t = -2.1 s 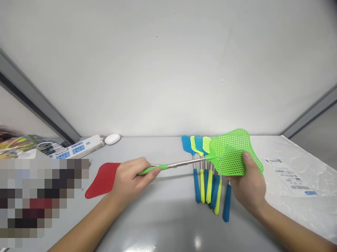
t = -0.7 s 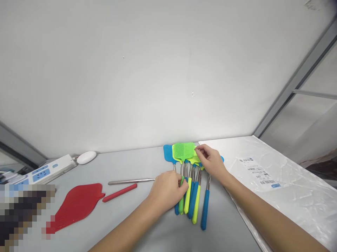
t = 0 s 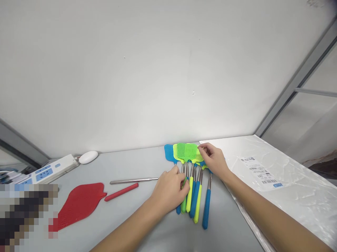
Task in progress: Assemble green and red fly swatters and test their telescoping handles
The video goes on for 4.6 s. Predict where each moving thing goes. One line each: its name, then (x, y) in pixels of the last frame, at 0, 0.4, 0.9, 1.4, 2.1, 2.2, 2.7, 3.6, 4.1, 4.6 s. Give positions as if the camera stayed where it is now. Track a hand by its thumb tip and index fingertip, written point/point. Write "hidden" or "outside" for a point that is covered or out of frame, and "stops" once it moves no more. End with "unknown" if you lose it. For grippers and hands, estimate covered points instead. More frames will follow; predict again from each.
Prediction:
red handle grip: (122, 192) (122, 192) (122, 192) (125, 199) (121, 198) (121, 198) (125, 200) (136, 214) (113, 223) (100, 229)
telescoping metal rod: (136, 181) (136, 181) (136, 181) (143, 188) (168, 179) (168, 182) (166, 192) (163, 204) (150, 210) (136, 214)
left hand: (187, 179)/(182, 189) (187, 175)/(180, 184) (122, 183)/(122, 188) (125, 204)/(120, 202) (117, 203)/(115, 205) (123, 208)/(117, 207) (129, 207)/(120, 208) (140, 225)/(144, 206) (80, 187)/(126, 188) (69, 190)/(116, 193)
right hand: (201, 149)/(198, 150) (200, 149)/(199, 150) (196, 159)/(196, 157) (155, 190)/(156, 184) (177, 180)/(179, 174) (179, 184)/(182, 179) (180, 191)/(177, 189) (170, 207)/(167, 202) (162, 209)/(161, 211) (148, 210)/(148, 217)

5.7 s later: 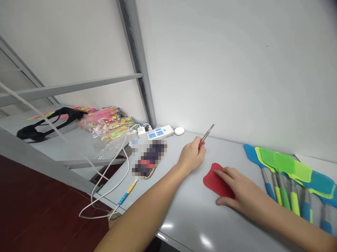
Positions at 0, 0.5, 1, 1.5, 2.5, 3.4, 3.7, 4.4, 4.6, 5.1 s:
red fly swatter head: (219, 181) (225, 174) (272, 164) (301, 160) (305, 168) (311, 169) (316, 170) (317, 173) (311, 173) (316, 168)
red handle grip: (200, 147) (207, 158) (208, 158) (234, 186) (239, 193) hidden hidden hidden hidden (239, 162)
telescoping metal rod: (207, 134) (219, 150) (222, 152) (260, 171) (268, 182) (258, 173) (262, 173) (268, 177) (261, 174) (282, 165)
left hand: (203, 146)/(205, 147) (216, 156)/(211, 162) (219, 157)/(211, 164) (257, 176)/(260, 186) (270, 187)/(269, 199) (255, 177)/(241, 175) (255, 176)/(241, 178) (262, 179)/(251, 188) (255, 177)/(246, 182) (281, 169)/(268, 173)
right hand: (218, 197)/(214, 175) (223, 183)/(226, 157) (276, 150)/(269, 156) (326, 159)/(331, 184) (318, 175)/(310, 195) (320, 178)/(321, 202) (324, 179)/(329, 205) (322, 183)/(336, 210) (315, 181)/(329, 208) (326, 171)/(334, 189)

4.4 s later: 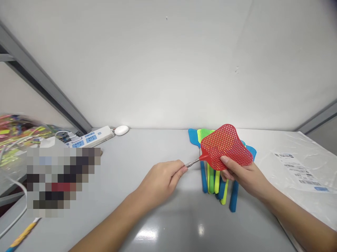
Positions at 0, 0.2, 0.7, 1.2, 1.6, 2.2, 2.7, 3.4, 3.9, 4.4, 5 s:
red fly swatter head: (225, 148) (223, 148) (228, 143) (227, 150) (219, 153) (220, 154) (219, 154) (220, 154) (219, 155) (223, 151) (224, 151)
red handle grip: hidden hidden (161, 158) (164, 202) (170, 211) (167, 211) (166, 210) (166, 210) (165, 213) (166, 217) (174, 215)
telescoping metal rod: (191, 163) (189, 161) (197, 150) (185, 169) (192, 180) (191, 182) (191, 181) (191, 182) (189, 186) (194, 186) (198, 184)
left hand: (184, 168)/(179, 179) (181, 167)/(178, 173) (196, 154)/(187, 161) (184, 165)/(194, 176) (191, 177)/(193, 186) (191, 179)/(195, 189) (192, 178)/(204, 184) (192, 179)/(203, 173) (191, 182)/(205, 183) (198, 184)/(211, 181) (201, 181)/(215, 178)
right hand: (223, 157)/(232, 177) (219, 157)/(228, 177) (227, 145)/(232, 159) (227, 152)/(232, 169) (218, 155)/(234, 177) (219, 158)/(231, 179) (219, 158)/(231, 177) (219, 159)/(231, 178) (218, 161)/(228, 179) (211, 164)/(216, 181) (215, 161)/(216, 177)

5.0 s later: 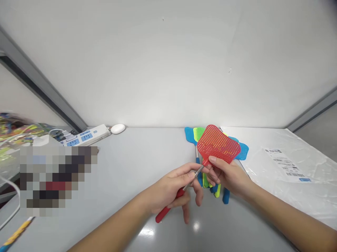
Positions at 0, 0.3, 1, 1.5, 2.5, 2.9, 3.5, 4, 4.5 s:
red fly swatter head: (217, 146) (217, 147) (223, 149) (223, 149) (229, 147) (229, 144) (231, 145) (228, 148) (235, 150)
red handle grip: (170, 206) (170, 209) (159, 218) hidden hidden hidden hidden hidden hidden
telescoping metal rod: (193, 177) (194, 179) (197, 178) (190, 171) (193, 168) (194, 163) stops
left hand: (195, 174)/(208, 171) (197, 175)/(210, 174) (196, 178)/(203, 193) (193, 174)/(190, 180) (186, 170)/(183, 188) (185, 169)/(179, 181) (187, 172)/(186, 184) (182, 173)/(183, 174) (181, 172)/(180, 174)
right hand: (209, 155)/(209, 171) (211, 156)/(209, 172) (210, 163)/(211, 179) (210, 158)/(207, 173) (214, 157)/(217, 174) (216, 152)/(216, 170) (220, 155)/(217, 172) (218, 153)/(216, 169) (219, 156)/(212, 169)

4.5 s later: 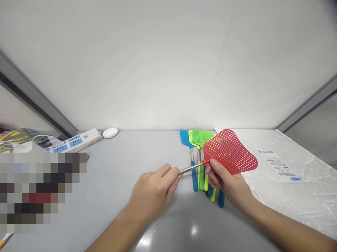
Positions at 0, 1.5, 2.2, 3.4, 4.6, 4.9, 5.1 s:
red fly swatter head: (229, 153) (225, 149) (237, 138) outside outside (54, 220) (37, 236)
telescoping metal rod: (189, 169) (189, 171) (202, 192) outside outside outside outside
left hand: (176, 177)/(175, 179) (180, 177)/(176, 188) (195, 204)/(202, 228) outside/(119, 235) outside outside/(117, 240) outside/(102, 243)
right hand: (213, 159)/(207, 173) (211, 158)/(210, 176) (218, 158)/(209, 168) outside outside outside outside

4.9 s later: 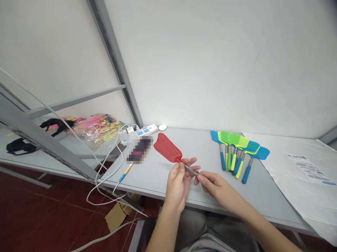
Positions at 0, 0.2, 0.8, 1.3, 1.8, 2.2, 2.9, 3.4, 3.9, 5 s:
red fly swatter head: (168, 148) (161, 154) (147, 154) (128, 139) (107, 117) (124, 86) (115, 100) (107, 121) (105, 153) (128, 170)
telescoping metal rod: (192, 172) (193, 175) (198, 181) (187, 174) (178, 159) (183, 140) (188, 154) (216, 165) (238, 184) (235, 196)
left hand: (183, 162)/(189, 162) (178, 163)/(182, 164) (177, 167)/(181, 169) (176, 164)/(180, 167) (177, 154)/(185, 159) (199, 149)/(210, 155) (173, 141)/(183, 152) (148, 132)/(159, 138) (154, 158)/(165, 162) (177, 179)/(180, 180)
right hand: (198, 176)/(197, 188) (202, 181)/(206, 192) (224, 197)/(225, 206) (228, 201)/(233, 210) (233, 196)/(236, 203) (237, 187)/(238, 193) (272, 209)/(270, 212) (303, 206)/(298, 200) (297, 203)/(295, 199) (282, 216)/(279, 205)

